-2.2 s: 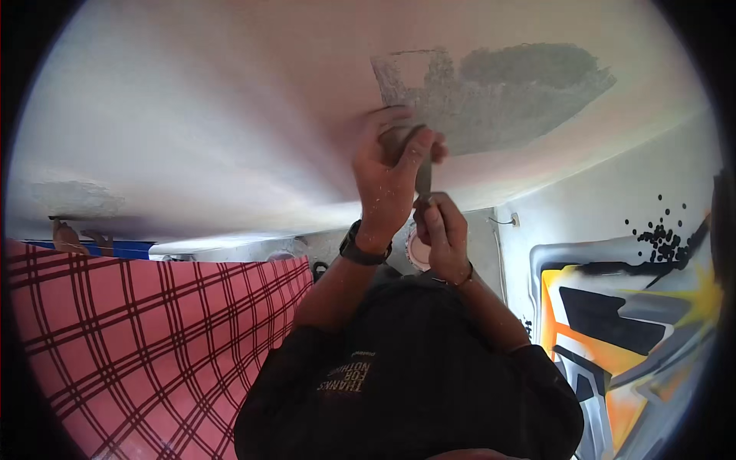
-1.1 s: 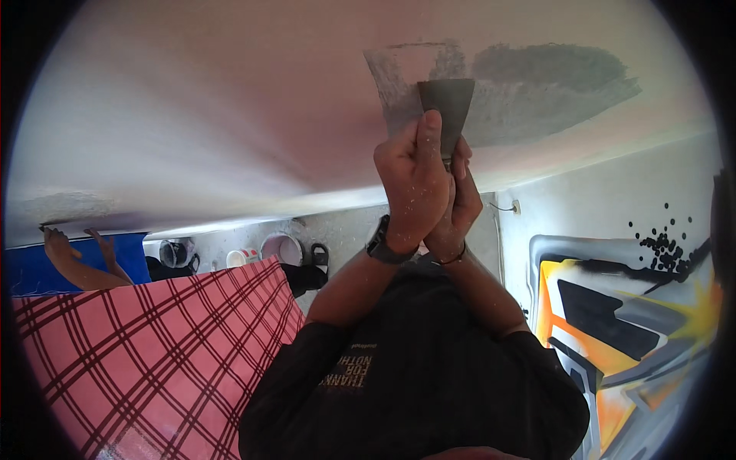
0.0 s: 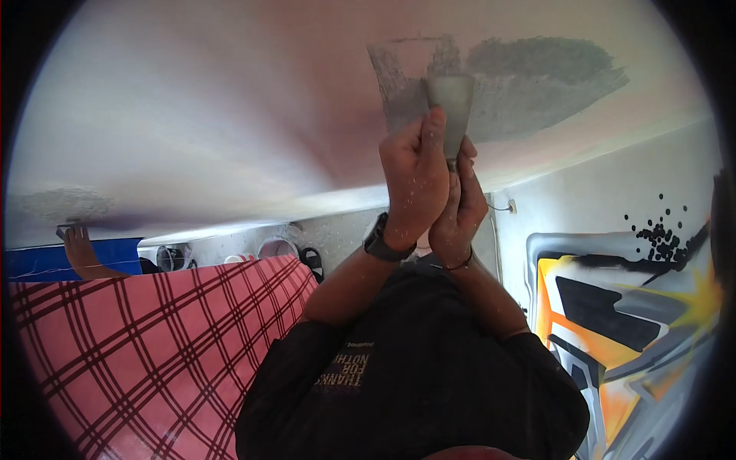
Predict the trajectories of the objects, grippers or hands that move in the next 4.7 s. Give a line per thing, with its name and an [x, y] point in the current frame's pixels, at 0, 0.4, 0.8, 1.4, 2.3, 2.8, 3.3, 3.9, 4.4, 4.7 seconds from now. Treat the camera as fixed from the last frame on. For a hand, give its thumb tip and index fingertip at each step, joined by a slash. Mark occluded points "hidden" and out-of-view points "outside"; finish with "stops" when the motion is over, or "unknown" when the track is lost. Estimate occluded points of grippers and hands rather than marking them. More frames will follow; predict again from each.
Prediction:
left hand: [440, 112]/[459, 140] [441, 143]/[458, 123] [444, 146]/[460, 131] [442, 146]/[452, 131] [450, 136]/[459, 124] [448, 132]/[458, 122] [450, 132]/[458, 120] [448, 132]/[460, 122] [453, 135]/[462, 122] [456, 137]/[468, 125]
right hand: [459, 171]/[453, 152] [453, 176]/[461, 144] [452, 178]/[457, 144] [451, 178]/[455, 145] [447, 174]/[454, 144] [446, 171]/[456, 141] [450, 171]/[457, 139] [447, 172]/[458, 141] [454, 176]/[463, 141] [461, 179]/[476, 144]

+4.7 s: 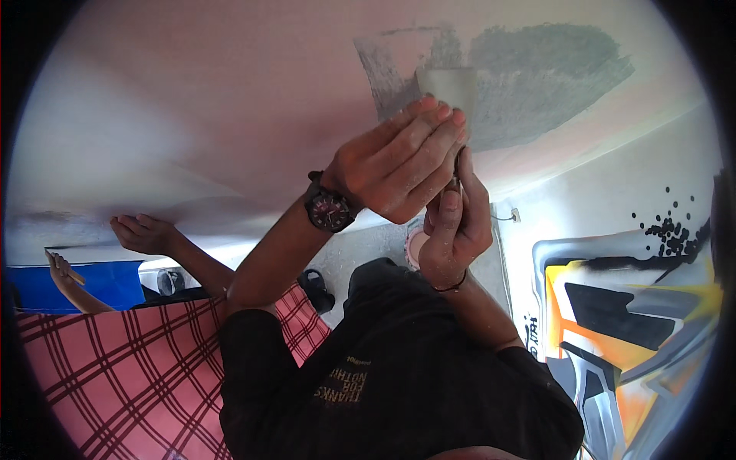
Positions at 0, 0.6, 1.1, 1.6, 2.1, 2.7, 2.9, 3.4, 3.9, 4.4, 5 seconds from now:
metal putty knife with wooden handle: [450, 145] [451, 132] [452, 123] [453, 126] [460, 123] [469, 126] [466, 120] [473, 125] [491, 211] [419, 189] [410, 149]
left hand: [446, 141]/[458, 127] [450, 134]/[458, 119] [450, 127]/[459, 111] [447, 123]/[460, 109] [455, 122]/[470, 103] [462, 125]/[478, 108] [463, 123]/[479, 106] [468, 128]/[480, 108] [382, 208]/[382, 198] [385, 181]/[403, 172] [397, 119]/[420, 145]
right hand: [456, 189]/[470, 148] [455, 182]/[465, 143] [455, 177]/[464, 133] [458, 172]/[464, 132] [462, 171]/[469, 130] [475, 176]/[479, 133] [471, 167]/[477, 125] [477, 173]/[482, 131] [505, 237]/[501, 211] [426, 228]/[414, 210] [415, 200]/[421, 162]

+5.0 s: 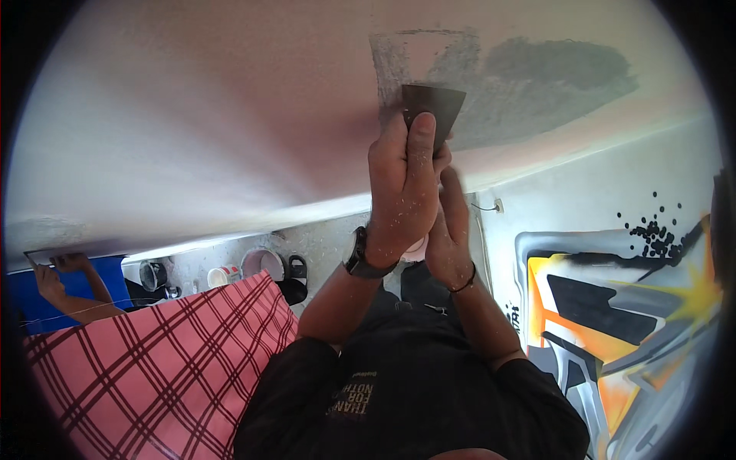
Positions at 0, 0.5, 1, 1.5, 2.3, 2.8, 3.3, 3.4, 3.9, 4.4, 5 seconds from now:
metal putty knife with wooden handle: [430, 143] [431, 137] [427, 137] [399, 159] [409, 145] [396, 141] [404, 142] [408, 146] [396, 151] [418, 148] [448, 139]
left hand: [428, 114]/[443, 140] [422, 118]/[443, 144] [406, 109]/[436, 146] [371, 127]/[404, 178] [409, 150]/[433, 161] [395, 147]/[416, 148] [400, 149]/[417, 154] [401, 159]/[421, 155] [391, 167]/[404, 190] [391, 181]/[395, 155] [433, 134]/[462, 118]
right hand: [429, 192]/[435, 154] [428, 186]/[417, 170] [432, 184]/[428, 145] [443, 190]/[436, 160] [422, 149]/[421, 109] [402, 162]/[385, 127] [418, 159]/[391, 124] [419, 158]/[391, 126] [432, 180]/[410, 158] [423, 193]/[418, 172] [443, 176]/[435, 162]

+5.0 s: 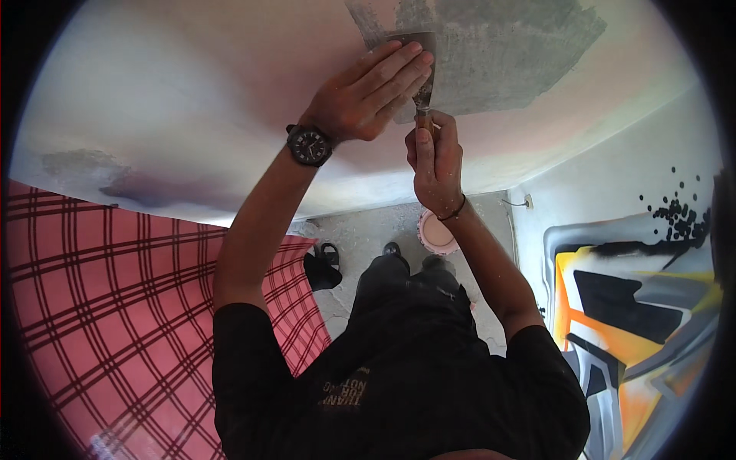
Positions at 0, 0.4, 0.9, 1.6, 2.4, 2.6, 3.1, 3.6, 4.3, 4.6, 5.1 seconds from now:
metal putty knife with wooden handle: [421, 92] [405, 90] [417, 92] [412, 93] [413, 85] [408, 93] [403, 91] [404, 92] [405, 89] [408, 82] [406, 80]
left hand: [402, 86]/[422, 68] [400, 93]/[407, 80] [411, 86]/[414, 76] [405, 86]/[407, 77] [406, 79]/[409, 69] stops
right hand: [423, 128]/[419, 119] [407, 122]/[408, 110] [420, 120]/[420, 100] [416, 125]/[418, 103] [414, 124]/[417, 99] [414, 127]/[417, 101] [409, 128]/[411, 102] [410, 129]/[408, 105] [409, 125]/[408, 101] [411, 123]/[412, 100] [414, 124]/[415, 98]

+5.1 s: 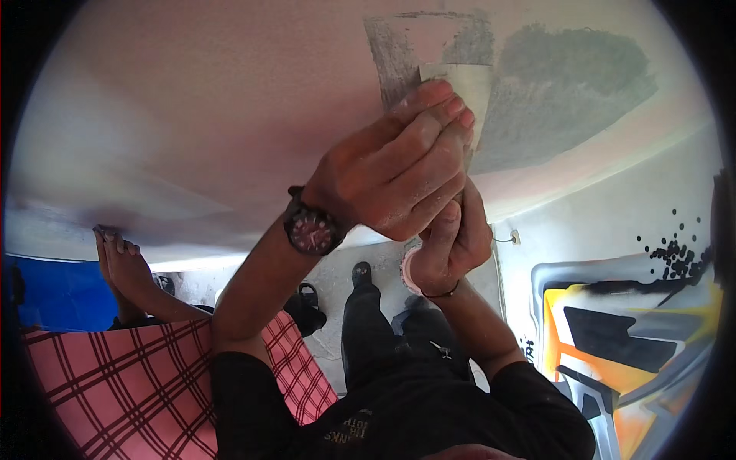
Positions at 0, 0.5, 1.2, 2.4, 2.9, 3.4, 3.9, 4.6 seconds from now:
metal putty knife with wooden handle: [455, 147] [459, 159] [469, 156] [465, 144] [462, 143] [455, 158] [458, 159] [461, 157]
left hand: [457, 154]/[469, 138] [457, 153]/[471, 140] [472, 153]/[484, 137] [469, 143]/[478, 129] [470, 142]/[479, 125] [465, 149]/[473, 135] stops

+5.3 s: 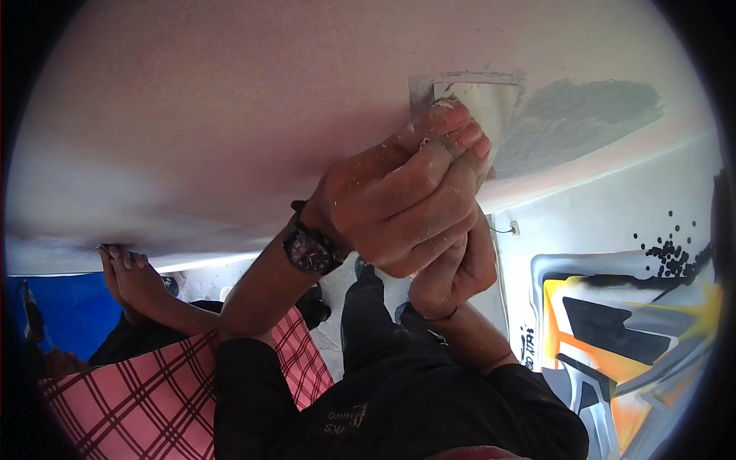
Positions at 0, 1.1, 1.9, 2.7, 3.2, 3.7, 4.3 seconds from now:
left hand: [468, 174]/[476, 166] [460, 180]/[469, 169] [459, 163]/[467, 155] [459, 169]/[472, 162] [472, 174]/[482, 166] [472, 173]/[485, 167] [469, 179]/[484, 168]
right hand: [457, 229]/[451, 190] [456, 238]/[446, 195] [452, 226]/[450, 183] [454, 233]/[451, 186] [454, 234]/[455, 192] [459, 236]/[456, 203] [453, 232]/[476, 186]

